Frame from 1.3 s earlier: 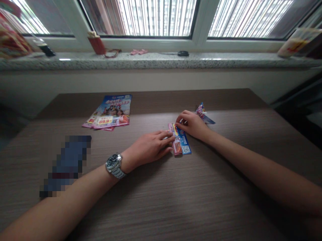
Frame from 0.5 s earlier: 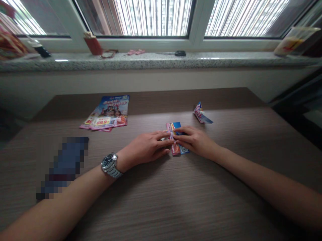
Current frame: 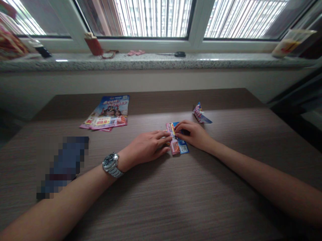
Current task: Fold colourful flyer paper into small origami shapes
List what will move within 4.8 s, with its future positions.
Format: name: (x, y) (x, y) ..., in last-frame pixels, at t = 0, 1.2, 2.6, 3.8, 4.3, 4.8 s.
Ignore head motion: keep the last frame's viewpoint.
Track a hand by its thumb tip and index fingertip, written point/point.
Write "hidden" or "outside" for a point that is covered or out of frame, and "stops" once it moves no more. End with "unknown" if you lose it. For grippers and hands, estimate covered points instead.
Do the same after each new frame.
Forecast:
right hand: (176, 135)/(175, 135) (182, 154)/(179, 154) (181, 155)/(180, 153) (174, 126)/(175, 127) (174, 121)/(174, 123) (178, 128)/(177, 129)

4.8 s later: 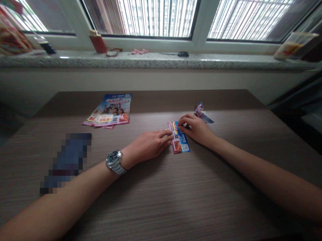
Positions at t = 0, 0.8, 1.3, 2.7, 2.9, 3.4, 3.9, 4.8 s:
partly folded colourful flyer: (177, 137) (177, 138) (176, 137) (173, 135) (173, 135) (173, 134) (175, 130) (174, 135)
left hand: (169, 144)/(175, 138) (170, 146)/(175, 138) (176, 155)/(181, 145) (170, 146)/(173, 134) (170, 146)/(172, 135) (169, 143)/(173, 136) (167, 138)/(171, 133) (164, 132)/(167, 123)
right hand: (179, 127)/(179, 128) (183, 139)/(175, 135) (183, 139)/(175, 135) (182, 143)/(176, 136) (182, 143)/(176, 136) (182, 142)/(176, 138) (188, 134)/(181, 132) (187, 132)/(185, 133)

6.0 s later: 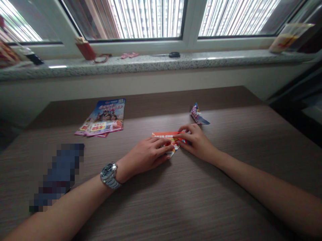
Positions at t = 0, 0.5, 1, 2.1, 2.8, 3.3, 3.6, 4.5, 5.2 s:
partly folded colourful flyer: (169, 142) (168, 138) (166, 137) (170, 142) (166, 136) (168, 138) stops
left hand: (169, 157)/(175, 149) (168, 154)/(174, 144) (167, 151)/(171, 141) (168, 154)/(174, 143) (165, 148)/(167, 139) (165, 150)/(170, 141) (164, 148)/(170, 141) (165, 148)/(169, 145) (164, 143)/(168, 137)
right hand: (179, 142)/(173, 138) (178, 142)/(174, 140) (176, 150)/(171, 144) (176, 146)/(169, 137) (177, 146)/(170, 139) (176, 149)/(170, 144) (176, 149)/(170, 144) (177, 148)/(175, 146) (177, 146)/(170, 139)

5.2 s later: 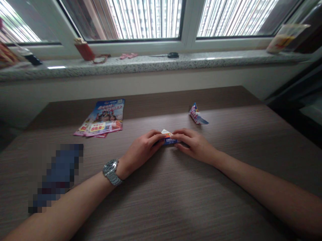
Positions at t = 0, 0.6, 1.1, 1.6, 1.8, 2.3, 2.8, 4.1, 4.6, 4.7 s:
partly folded colourful flyer: (169, 139) (167, 139) (167, 138) (166, 138) (166, 138) (167, 138) (167, 138) (172, 146) stops
left hand: (164, 143)/(168, 137) (163, 146)/(170, 141) (164, 149)/(172, 142) (163, 148)/(169, 143) (162, 148)/(169, 142) (162, 149)/(170, 144) (161, 149)/(169, 143) (169, 157)/(174, 149) (168, 156)/(175, 149) (167, 156)/(175, 149)

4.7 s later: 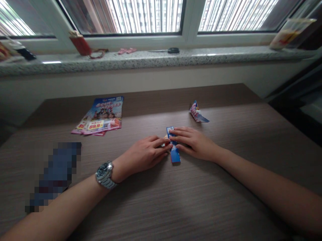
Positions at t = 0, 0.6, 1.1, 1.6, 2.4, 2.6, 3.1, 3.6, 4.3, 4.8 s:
left hand: (167, 154)/(174, 147) (165, 160)/(176, 153) (166, 161)/(176, 153) (168, 161)/(175, 147) (170, 162)/(176, 148) (170, 163)/(176, 148) (171, 162)/(179, 148) (171, 162)/(180, 148) (171, 163)/(180, 148) (171, 158)/(178, 146)
right hand: (177, 147)/(169, 140) (177, 148)/(169, 140) (176, 149)/(169, 140) (176, 148)/(168, 140) (177, 142)/(169, 139) (177, 141)/(170, 138) (176, 136)/(176, 135) (174, 129)/(175, 130) stops

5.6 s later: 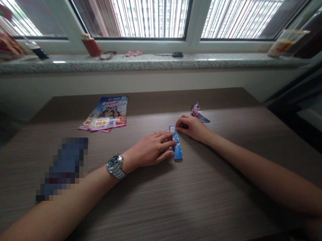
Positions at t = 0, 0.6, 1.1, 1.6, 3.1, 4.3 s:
right hand: (177, 129)/(177, 129) (178, 138)/(179, 138) (180, 145)/(181, 145) (181, 154)/(183, 154) (182, 154)/(183, 154) (178, 130)/(179, 131)

